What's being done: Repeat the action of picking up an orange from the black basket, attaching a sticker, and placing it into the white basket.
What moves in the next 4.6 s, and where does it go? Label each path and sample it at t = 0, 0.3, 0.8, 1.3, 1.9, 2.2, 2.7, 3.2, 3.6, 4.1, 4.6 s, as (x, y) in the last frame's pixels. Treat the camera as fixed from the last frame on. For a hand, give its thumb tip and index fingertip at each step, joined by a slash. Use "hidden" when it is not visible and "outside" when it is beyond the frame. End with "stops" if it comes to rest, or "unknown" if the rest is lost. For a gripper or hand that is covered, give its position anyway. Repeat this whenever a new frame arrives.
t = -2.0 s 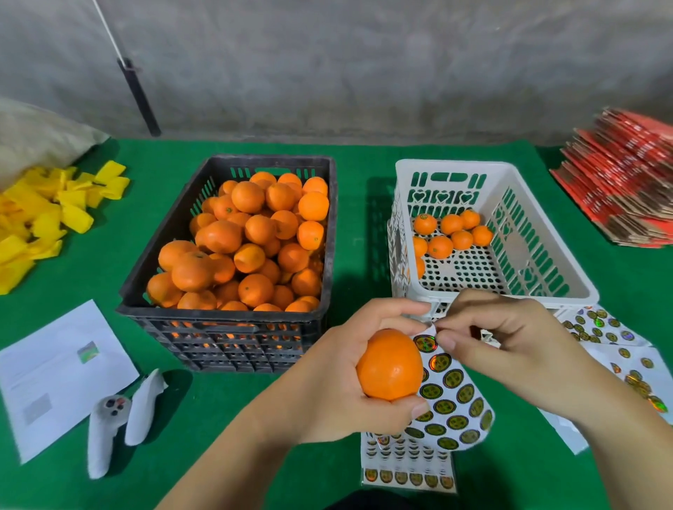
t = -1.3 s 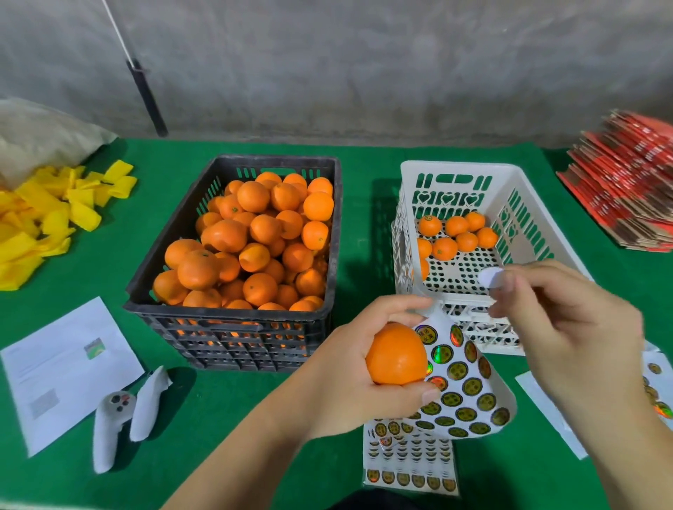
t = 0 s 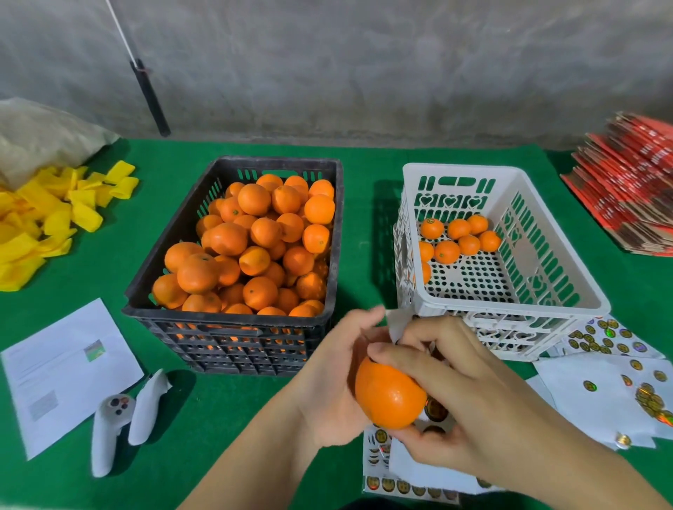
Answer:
holographic sticker sheet: (431, 431) (439, 387) (400, 309) (407, 317) (423, 321) (441, 360) (447, 416) (457, 394) (468, 423) (429, 417) (448, 392)
orange: (390, 390) (469, 264) (474, 213) stops
orange: (227, 239) (227, 239) (227, 239) (233, 236) (372, 290) (402, 344) (412, 378) (413, 376) (423, 386) (411, 366) (480, 288)
left hand: (394, 311)/(424, 340) (373, 314)/(383, 329) (309, 254)/(310, 249) (253, 275)/(260, 238) (382, 313)/(374, 283) (412, 373)/(387, 311) (417, 404)/(398, 324) (420, 403)/(399, 330) (423, 412)/(406, 333) (421, 390)/(394, 331) (413, 381)/(410, 306)
right hand: (391, 427)/(375, 343) (439, 309)/(483, 215) (438, 311)/(418, 297) (451, 325)/(433, 306) (477, 319)/(466, 300) (440, 332)/(427, 297) (439, 340)/(425, 319) (467, 312)/(452, 302) (450, 335)/(443, 334) (442, 383)/(416, 334) (452, 325)/(485, 243)

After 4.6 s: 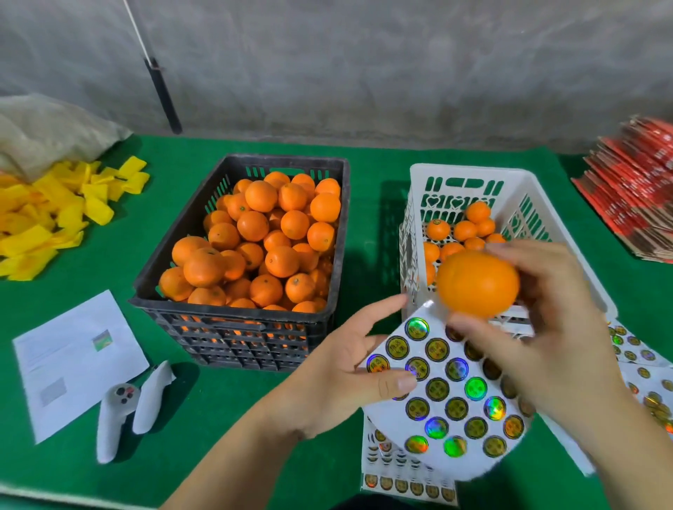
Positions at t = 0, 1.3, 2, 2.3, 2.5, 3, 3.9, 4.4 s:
holographic sticker sheet: (447, 389) (442, 318) (405, 358) (418, 416) (429, 408) (455, 427) (411, 443) (415, 338)
orange: (477, 283) hidden hidden (501, 256) stops
orange: (282, 262) (302, 252) (363, 331) (384, 358) (391, 363) (399, 372) (408, 376) (480, 276)
left hand: (412, 377)/(411, 303) (323, 266)/(303, 231) (398, 348)/(368, 285) (417, 392)/(389, 288) (425, 397)/(394, 287) (434, 416)/(406, 292) (438, 419)/(442, 344) (398, 294)/(402, 276)
right hand: (452, 322)/(487, 240) (481, 318)/(462, 299) (424, 330)/(427, 286) (423, 341)/(416, 322) (430, 340)/(424, 338) (446, 346)/(435, 351) (434, 440)/(398, 345) (469, 312)/(485, 247)

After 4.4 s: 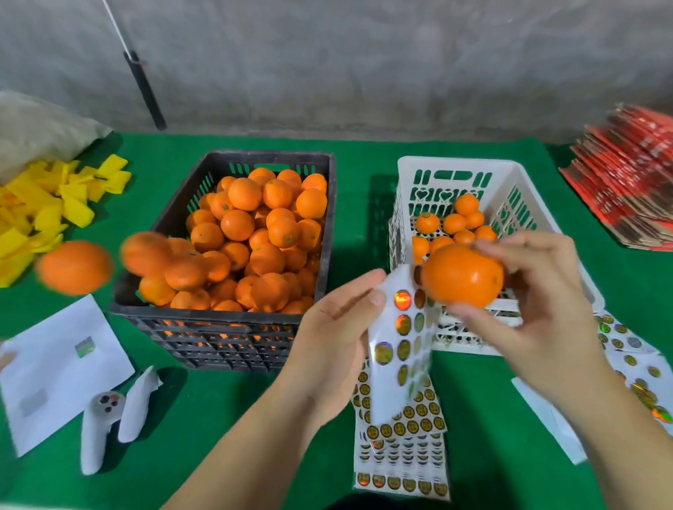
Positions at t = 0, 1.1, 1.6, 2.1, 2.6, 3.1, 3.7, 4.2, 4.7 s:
holographic sticker sheet: (400, 339) (413, 315) (421, 340) (442, 406) (439, 421) (441, 395) (414, 440) (441, 391) (414, 324)
orange: (463, 276) hidden hidden hidden (428, 288) stops
orange: (270, 291) (295, 255) (371, 335) (387, 373) (389, 383) (387, 373) (387, 363) (463, 256) (450, 222)
left hand: (382, 294)/(386, 275) (321, 255)/(298, 245) (405, 360)/(383, 295) (430, 416)/(408, 306) (429, 427)/(420, 324) (435, 418)/(414, 307) (421, 358)/(413, 317) (395, 333)/(409, 313) (298, 235)/(300, 202)
right hand: (453, 313)/(468, 244) (466, 308)/(450, 294) (453, 307)/(464, 278) (422, 342)/(416, 350) (424, 372)/(420, 367) (480, 310)/(461, 315) (385, 421)/(389, 324) (436, 300)/(493, 210) (447, 316)/(435, 292)

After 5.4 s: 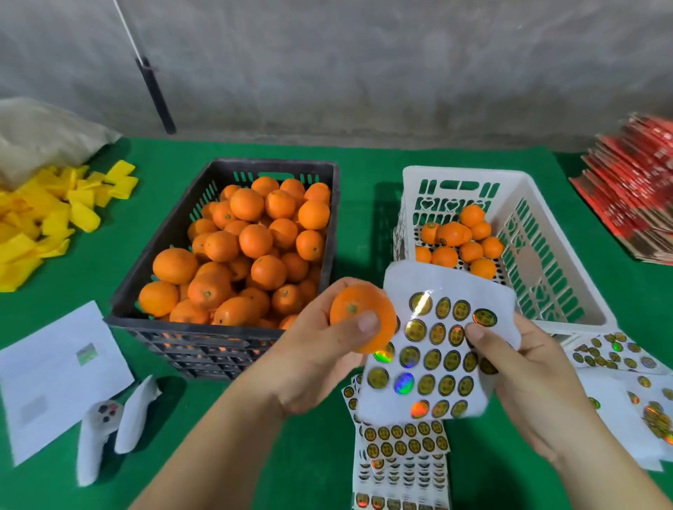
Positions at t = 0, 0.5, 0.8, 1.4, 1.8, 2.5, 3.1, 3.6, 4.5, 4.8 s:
holographic sticker sheet: (436, 342) (445, 433) (472, 460) (401, 472) (465, 417) (389, 343) (416, 328) (416, 328) (435, 452) (436, 449)
orange: (363, 318) (387, 402) (404, 443) (406, 431) (423, 405) (492, 239) stops
orange: (268, 271) (268, 271) (268, 271) (268, 271) (268, 271) (268, 271) (277, 267) (327, 331) (371, 395) (374, 391)
left hand: (384, 328)/(391, 301) (433, 424)/(392, 338) (448, 454)/(400, 343) (427, 437)/(436, 351) (446, 431)/(458, 343) (368, 292)/(370, 261) (301, 271)/(272, 257) (342, 336)/(348, 308) (393, 434)/(390, 328) (397, 429)/(394, 326)
right hand: (475, 334)/(464, 304) (429, 366)/(429, 339) (455, 354)/(453, 370) (418, 439)/(394, 372) (417, 409)/(401, 344) (434, 344)/(413, 325) (458, 325)/(443, 302) (456, 332)/(446, 301) (436, 361)/(423, 354) (479, 320)/(466, 322)

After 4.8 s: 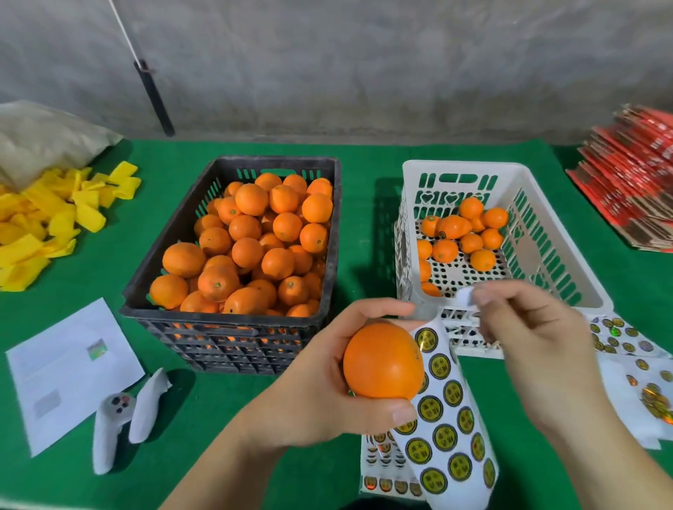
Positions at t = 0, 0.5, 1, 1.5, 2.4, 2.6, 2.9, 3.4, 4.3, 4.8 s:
holographic sticker sheet: (442, 415) (439, 421) (465, 443) (457, 384) (425, 326) (430, 322) (420, 336) (436, 392) (438, 406) (408, 330)
orange: (383, 363) (394, 352) (409, 351) (465, 248) (450, 266) (447, 269) (443, 274) stops
orange: (278, 263) (278, 263) (278, 263) (278, 263) (305, 236) (374, 299) (380, 318) (398, 363) (445, 309) (501, 239)
left hand: (405, 398)/(400, 306) (426, 387)/(418, 317) (387, 316)/(430, 321) (421, 377)/(419, 308) (321, 238)/(300, 232) (382, 299)/(382, 288) (398, 340)/(385, 293) (403, 400)/(394, 295) (417, 369)/(411, 303) (304, 300)/(291, 275)
right hand: (480, 299)/(468, 299) (417, 396)/(387, 333) (413, 412)/(410, 310) (451, 283)/(488, 215) (456, 313)/(438, 295) (460, 314)/(439, 289) (439, 310)/(477, 261) (443, 326)/(429, 320) (435, 356)/(448, 270) (439, 326)/(425, 304)

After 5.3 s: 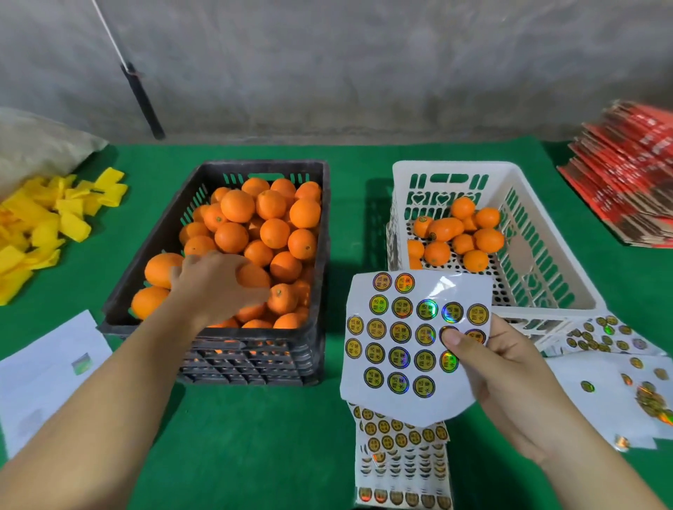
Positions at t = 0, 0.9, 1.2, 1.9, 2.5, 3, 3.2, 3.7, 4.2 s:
holographic sticker sheet: (412, 343) (390, 340) (398, 348) (387, 413) (378, 350) (396, 329) (397, 336) (399, 365) (419, 429)
orange: (250, 280) (377, 397) (381, 402) (375, 369) (458, 274) (487, 291) (487, 291) hidden hidden
orange: (187, 297) (187, 297) (187, 297) (187, 297) (187, 297) (216, 297) (231, 269) (331, 352) (345, 378)
left hand: (276, 292)/(255, 271) (414, 423)/(371, 293) (417, 432)/(380, 300) (392, 350)/(379, 308) (346, 303)/(355, 322) (231, 314)/(218, 279) (255, 275)/(229, 252) (362, 364)/(374, 315) (388, 368)/(392, 334)
right hand: (450, 335)/(436, 307) (400, 337)/(402, 321) (416, 343)/(412, 346) (379, 414)/(382, 334) (424, 341)/(427, 270) (446, 332)/(429, 311) (440, 331)/(426, 317) (440, 325)/(458, 288) (403, 375)/(400, 330)

